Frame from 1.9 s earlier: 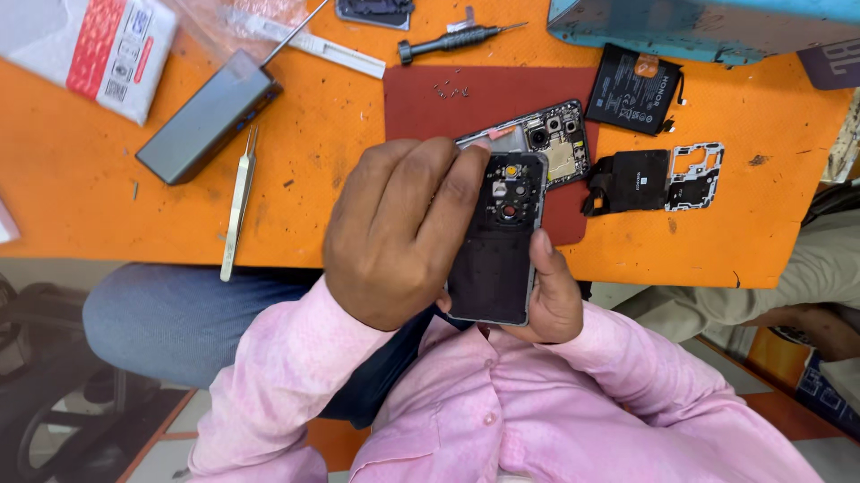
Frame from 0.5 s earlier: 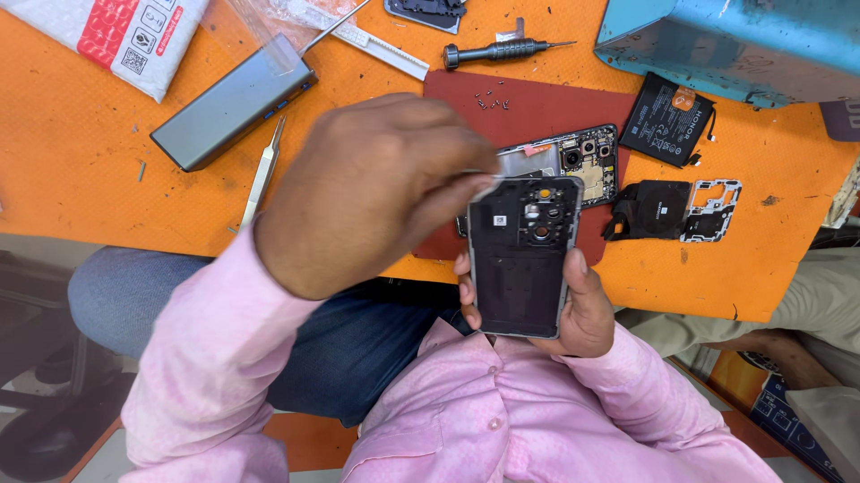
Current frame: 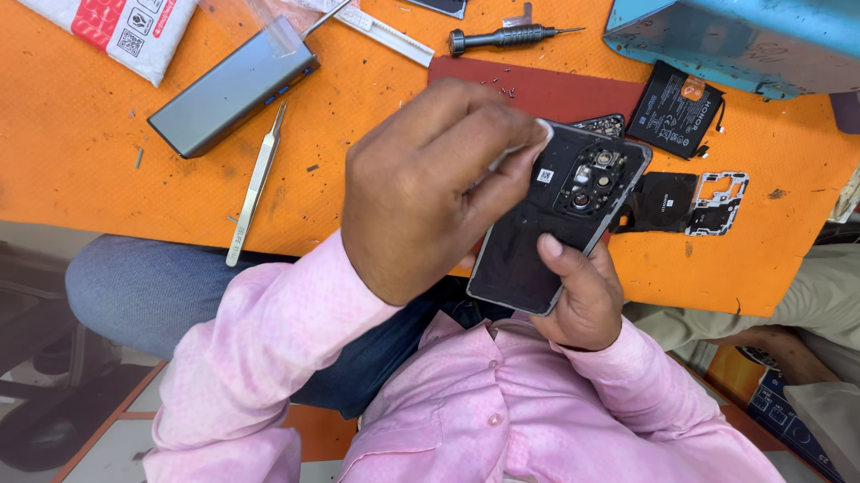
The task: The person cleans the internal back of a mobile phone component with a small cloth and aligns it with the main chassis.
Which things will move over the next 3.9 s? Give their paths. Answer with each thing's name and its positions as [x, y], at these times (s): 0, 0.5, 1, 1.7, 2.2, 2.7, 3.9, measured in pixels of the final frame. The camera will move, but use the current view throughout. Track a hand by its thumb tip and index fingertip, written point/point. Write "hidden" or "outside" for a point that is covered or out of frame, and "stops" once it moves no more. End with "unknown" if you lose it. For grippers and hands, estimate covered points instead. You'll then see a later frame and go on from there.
black phone back cover: [559, 219] [596, 190] [651, 148] [643, 139] [613, 135] [566, 150] [542, 196]
small white cloth: [540, 134] [532, 157] [525, 217] [546, 252] [560, 263] [571, 238] [524, 252]
left hand: [526, 165]/[524, 142] [518, 226]/[542, 188] [502, 264]/[527, 224] [531, 286]/[547, 255] [540, 300]/[562, 268] [568, 260]/[592, 229] [472, 242]/[463, 195]
right hand: [550, 240]/[531, 186] [587, 215]/[567, 157] [635, 178]/[598, 132] [660, 162]/[603, 117] [698, 166]/[559, 119] [659, 186]/[530, 166] [571, 247]/[492, 178]

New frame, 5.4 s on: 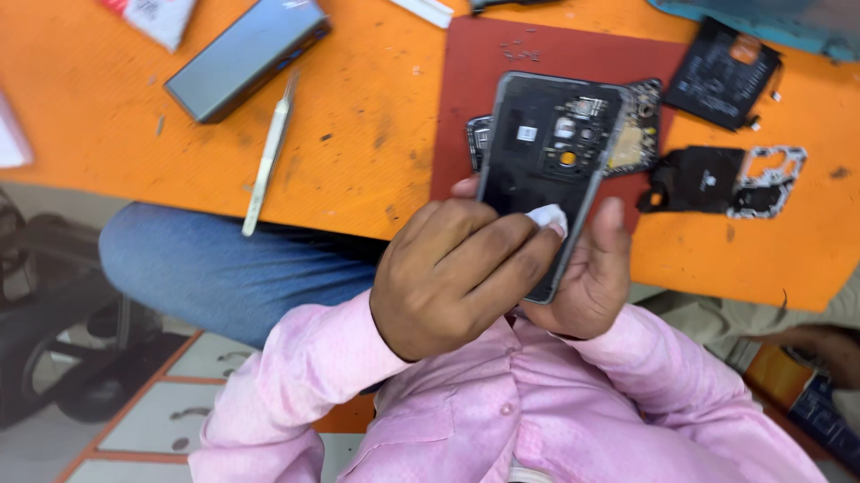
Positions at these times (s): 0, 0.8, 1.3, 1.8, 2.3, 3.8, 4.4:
black phone back cover: [547, 181] [537, 207] [538, 209] [526, 225] [513, 246] [512, 238] [548, 214]
small white cloth: [547, 220] [357, 76] stops
metal tweezers: [271, 154] [258, 156] [233, 249] [306, 263] [467, 292] [376, 285] [396, 254]
left hand: [517, 259]/[545, 221] [253, 209]/[229, 198] [242, 251]/[205, 253] [362, 215]/[336, 196] [522, 240]/[491, 221] [449, 240]/[411, 229] [413, 214]/[393, 216]
right hand: [620, 205]/[507, 171] [613, 201]/[502, 195] [604, 206]/[499, 192] [585, 226]/[478, 208] [563, 259]/[509, 233] [568, 245]/[490, 224] [606, 223]/[504, 194]

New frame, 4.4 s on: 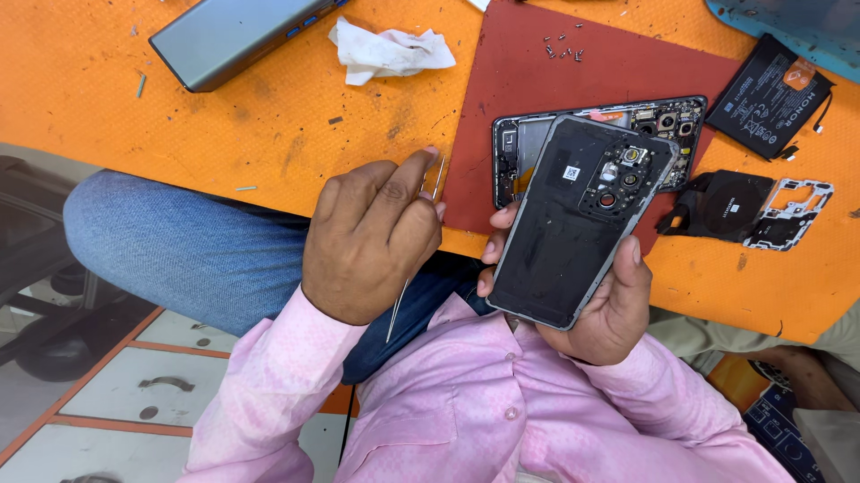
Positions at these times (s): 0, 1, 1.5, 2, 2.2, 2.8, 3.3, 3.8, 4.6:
black phone back cover: [580, 221] [562, 238] [561, 237] [559, 238] [556, 238] [547, 240] [532, 245] [529, 251] [531, 271]
metal tweezers: [415, 248] [348, 205] [331, 154] [327, 162] [333, 178] [321, 143] stops
grey rotary tool with metal rod: [242, 30] [242, 30] [242, 30] [242, 30] [242, 30] [242, 30] outside [318, 26] [409, 140]
left hand: [437, 208]/[417, 209] [359, 172]/[367, 164] [334, 134]/[346, 112] [317, 128]/[327, 106] [301, 124]/[307, 110] [264, 130]/[277, 90] [275, 55]/outside [302, 95]/outside [456, 200]/[450, 122]
right hand: [644, 238]/[534, 195] [634, 246]/[512, 214] [638, 239]/[509, 218] [636, 237]/[510, 218] [634, 237]/[507, 220] [618, 238]/[499, 228] [608, 239]/[486, 235] [587, 277]/[480, 230] [715, 279]/[527, 251]

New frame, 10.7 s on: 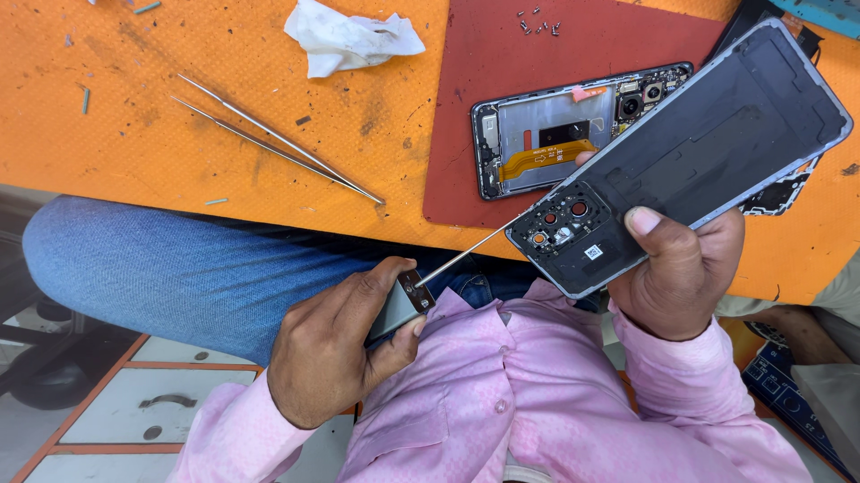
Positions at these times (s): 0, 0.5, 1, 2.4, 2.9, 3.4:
black phone back cover: [681, 158] [680, 159] [676, 162] [678, 167] [669, 176] [665, 179]
right hand: [641, 216]/[635, 165] [638, 218]/[631, 170] [634, 220]/[628, 171] [633, 223]/[627, 178] [627, 226]/[620, 180] [624, 232]/[615, 182]

